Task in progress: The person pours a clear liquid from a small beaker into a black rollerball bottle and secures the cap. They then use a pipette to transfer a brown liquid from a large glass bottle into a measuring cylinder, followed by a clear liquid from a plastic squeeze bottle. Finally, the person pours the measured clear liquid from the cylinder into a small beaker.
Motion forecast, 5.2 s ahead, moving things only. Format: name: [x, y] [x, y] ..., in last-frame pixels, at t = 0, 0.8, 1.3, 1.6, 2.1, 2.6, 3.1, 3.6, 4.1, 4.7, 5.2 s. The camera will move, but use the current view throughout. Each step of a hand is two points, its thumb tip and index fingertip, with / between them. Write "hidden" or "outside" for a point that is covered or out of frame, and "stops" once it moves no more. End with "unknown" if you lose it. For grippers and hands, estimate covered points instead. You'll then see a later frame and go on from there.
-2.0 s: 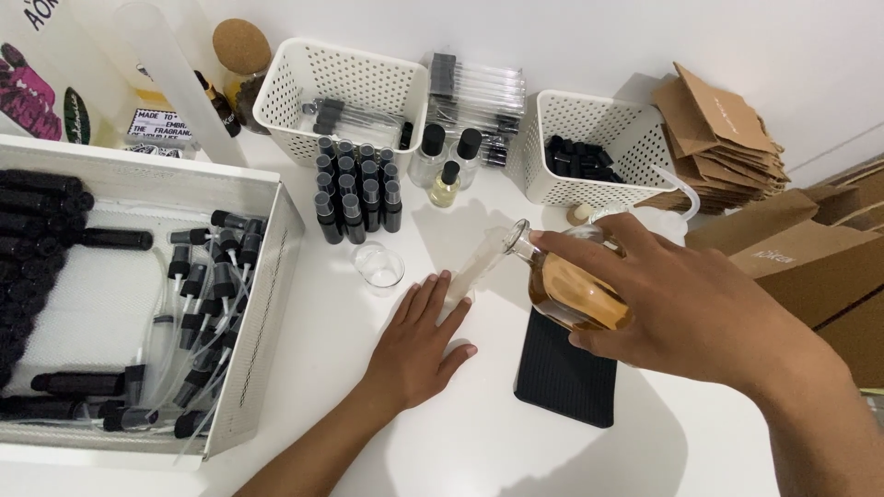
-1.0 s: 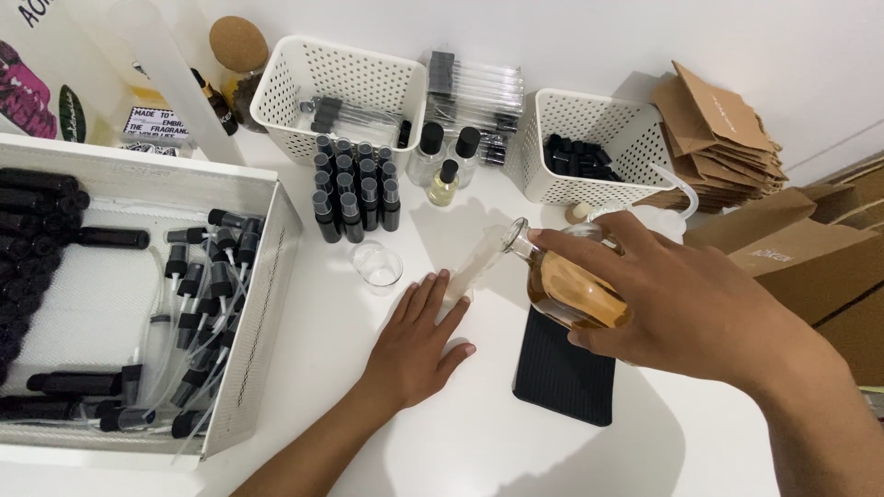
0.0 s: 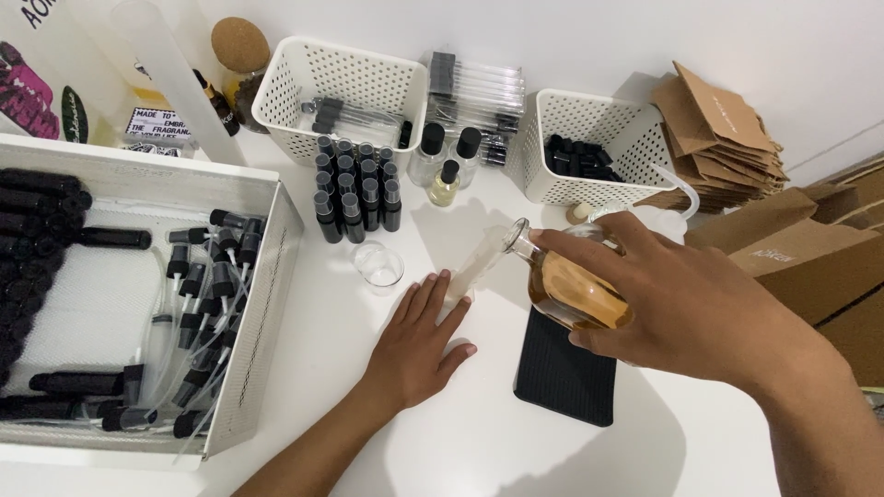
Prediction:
right hand: [585, 338]/[543, 237] [584, 339]/[545, 237] [584, 340]/[544, 239] [585, 338]/[542, 238] [584, 341]/[542, 236] [586, 339]/[543, 237] [585, 340]/[544, 235] [584, 336]/[539, 235] [586, 338]/[541, 234] [586, 339]/[545, 236] [558, 338]/[545, 243]

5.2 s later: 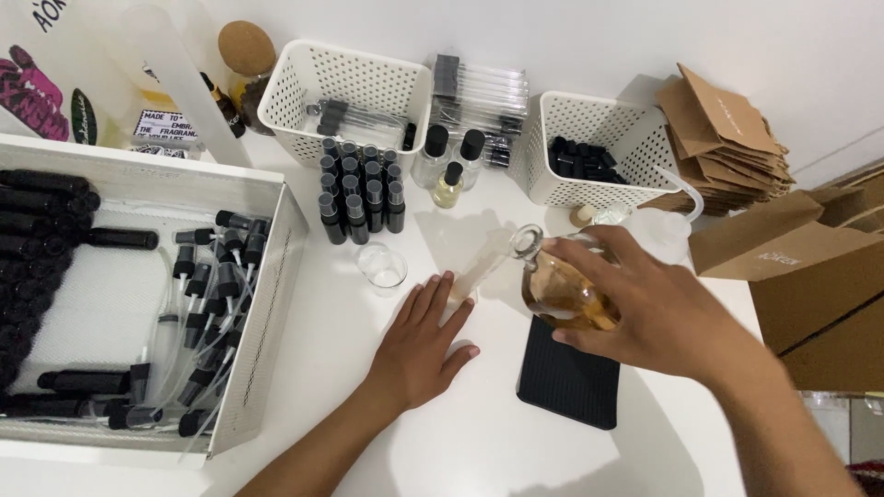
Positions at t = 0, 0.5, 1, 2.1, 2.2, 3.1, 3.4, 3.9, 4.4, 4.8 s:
large glass bottle of amber liquid: [568, 282] [539, 278] [537, 235] [526, 221] stops
small black cylindrical bottle: [120, 239] [120, 239] [120, 239] [120, 239] [120, 239] [120, 239] [120, 239] [129, 240] [120, 221] [176, 265]
left hand: [476, 347]/[470, 302] [479, 348]/[473, 302] [479, 347]/[473, 302] [436, 350]/[437, 343] [421, 361]/[424, 354] [368, 401]/[371, 385] [296, 437]/[300, 424] [137, 268]/[133, 238] [136, 243]/[110, 239] [191, 296]/[166, 281]
right hand: [561, 341]/[549, 246] [505, 314]/[553, 243] [500, 265]/[576, 219] [525, 307]/[523, 301] [529, 309]/[524, 305] [529, 303]/[522, 306] [529, 305]/[521, 307] [531, 305]/[523, 307] stops

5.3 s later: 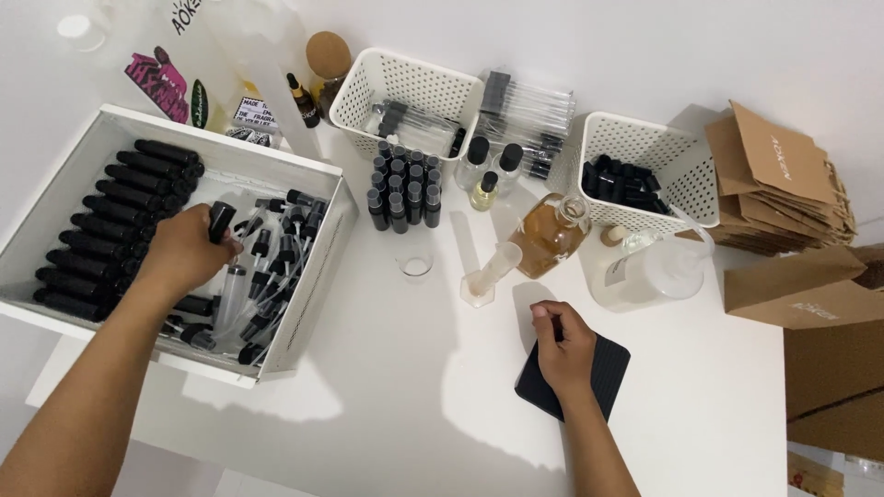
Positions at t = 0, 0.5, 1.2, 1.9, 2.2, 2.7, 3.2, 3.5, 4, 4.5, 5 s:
small black cylindrical bottle: [220, 222] [165, 212] [182, 209] [347, 260] [372, 298] [344, 295] [356, 302] [361, 304] [350, 307] stops
black spray pump with dip tube: hidden [213, 195] [232, 200] [362, 244] [385, 279] [371, 278] stops
left hand: [237, 245]/[223, 246] [197, 225]/[185, 229] [216, 225]/[206, 230] [331, 284]/[335, 273] [373, 305]/[368, 303] [353, 307]/[344, 298] [333, 326]/[349, 298] [351, 308]/[356, 291] [358, 327]/[340, 279] [472, 342]/[478, 306] [481, 333]/[490, 303]
right hand: [540, 311]/[533, 312] [538, 312]/[532, 312] [537, 311]/[532, 312] [542, 306]/[534, 309] [543, 305]/[533, 308] [542, 305]/[533, 308] [537, 310]/[533, 310] [538, 310]/[533, 312] [542, 304]/[534, 307] [650, 337]/[664, 339] [612, 276]/[700, 268]

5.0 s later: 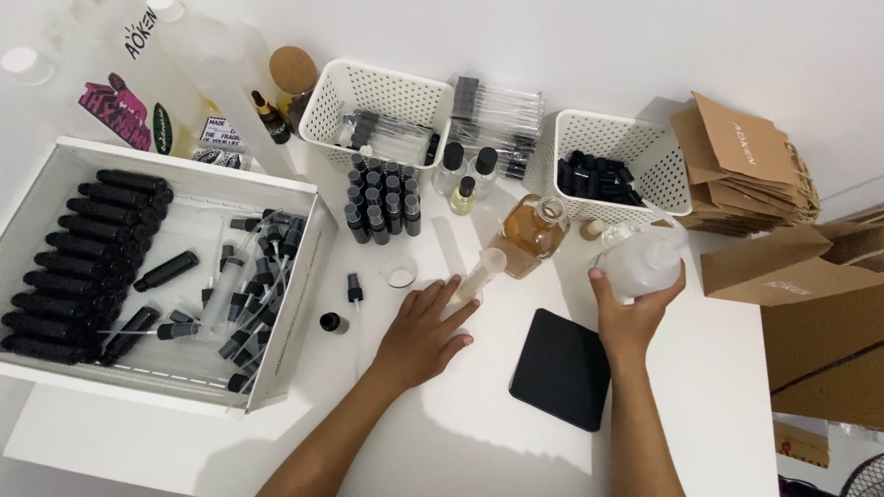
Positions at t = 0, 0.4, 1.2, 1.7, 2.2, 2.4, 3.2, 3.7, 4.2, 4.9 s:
translucent plastic squeeze bottle: [637, 268] [624, 306] [583, 333] [584, 334] [587, 330] [588, 327] [602, 311] stops
right hand: [593, 270]/[676, 256] [585, 321]/[664, 278] [552, 362]/[612, 297] [556, 362]/[612, 298] [558, 360]/[616, 291] [560, 360]/[614, 287] [576, 349]/[619, 267] stops

